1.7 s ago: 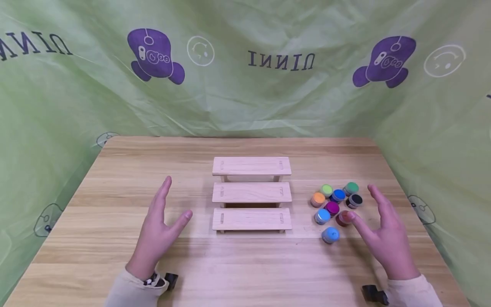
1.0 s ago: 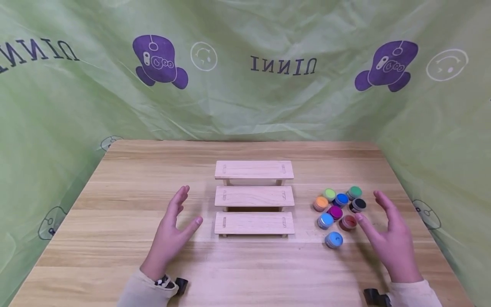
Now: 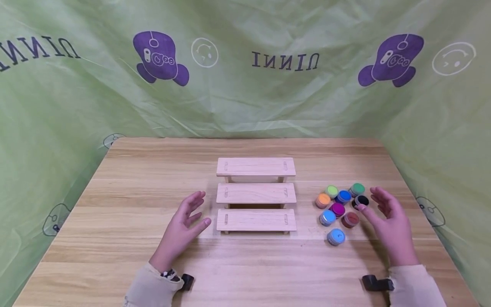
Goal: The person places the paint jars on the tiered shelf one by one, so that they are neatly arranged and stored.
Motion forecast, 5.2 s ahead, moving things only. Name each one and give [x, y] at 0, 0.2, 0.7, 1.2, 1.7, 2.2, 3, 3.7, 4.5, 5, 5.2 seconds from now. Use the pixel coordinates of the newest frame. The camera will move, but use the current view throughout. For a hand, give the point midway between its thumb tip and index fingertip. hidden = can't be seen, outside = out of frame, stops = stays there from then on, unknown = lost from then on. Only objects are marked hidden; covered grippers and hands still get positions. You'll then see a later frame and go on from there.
black paint jar: [361, 202] [361, 202] [361, 202] [361, 202] [361, 203] [361, 203] [363, 203] [365, 203] [355, 198] [340, 194] [335, 193]
left hand: [204, 207] [206, 208] [209, 210] [218, 215] [222, 220] [223, 221] unknown
right hand: [371, 196] [370, 196] [370, 195] [367, 198] [364, 200] [364, 200] [367, 199] [369, 198] [358, 196] [344, 191] [339, 189]

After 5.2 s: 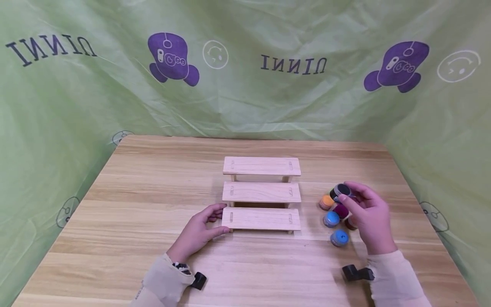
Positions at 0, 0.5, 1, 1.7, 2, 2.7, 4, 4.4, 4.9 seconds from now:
black paint jar: [340, 193] [328, 188] [318, 185] [306, 175] [302, 171] [283, 166] [251, 166] [244, 165] [239, 164]
right hand: [344, 190] [331, 186] [320, 183] [308, 172] [302, 168] [283, 164] [249, 165] [243, 164] [237, 162]

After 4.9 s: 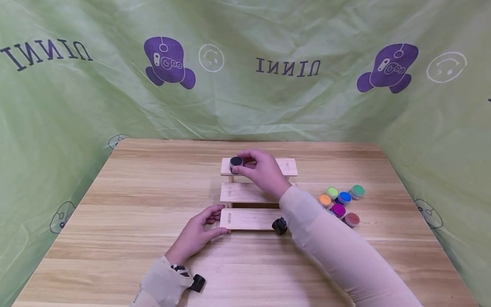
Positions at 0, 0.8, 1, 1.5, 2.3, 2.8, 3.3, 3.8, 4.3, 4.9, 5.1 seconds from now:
right hand: [234, 163] [231, 161] [231, 161] [232, 162] [245, 166] [255, 168] [270, 168] [285, 167] [304, 167] [331, 166] [336, 167]

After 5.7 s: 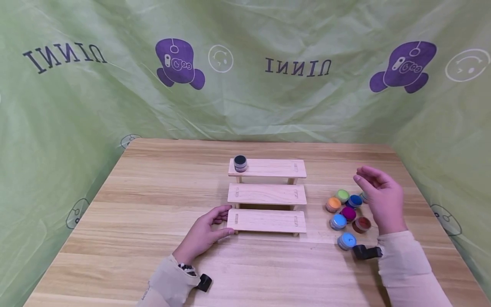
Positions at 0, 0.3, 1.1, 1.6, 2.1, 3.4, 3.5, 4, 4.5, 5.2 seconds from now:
green paint jar: [367, 196] [367, 196] [367, 196] [367, 196] [368, 195] [369, 195] [369, 195] [369, 194] [369, 191] [367, 185]
right hand: [359, 172] [366, 174] [377, 180] [376, 182] [374, 187] [370, 191] [370, 191] [371, 190] [370, 187] [368, 181]

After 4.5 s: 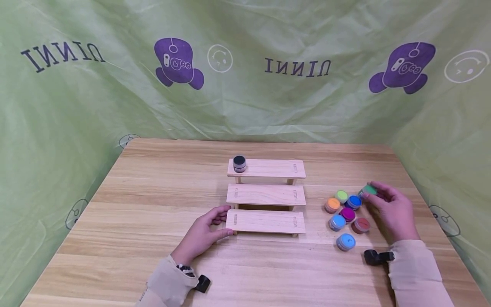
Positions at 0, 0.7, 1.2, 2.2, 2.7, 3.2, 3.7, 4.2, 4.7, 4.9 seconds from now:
green paint jar: [368, 192] [367, 186] [363, 185] [337, 178] [326, 175] [316, 171] [306, 169] [297, 168] [289, 168] [287, 167]
right hand: [369, 188] [368, 182] [365, 180] [336, 175] [325, 170] [314, 168] [305, 167] [294, 167] [287, 166] [285, 166]

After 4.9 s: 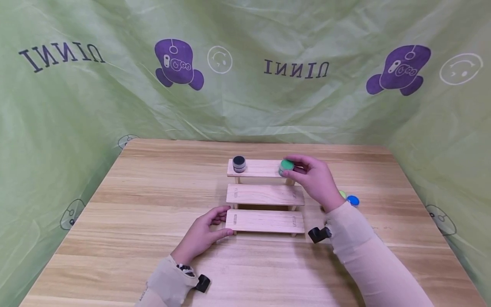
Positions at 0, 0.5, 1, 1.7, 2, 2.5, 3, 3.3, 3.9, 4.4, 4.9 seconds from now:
green paint jar: [286, 167] [280, 166] [274, 166] [270, 165] stops
right hand: [284, 166] [277, 165] [272, 164] [268, 164] [267, 164] [267, 164] [267, 164] [268, 163] [280, 167] [290, 172] [302, 175]

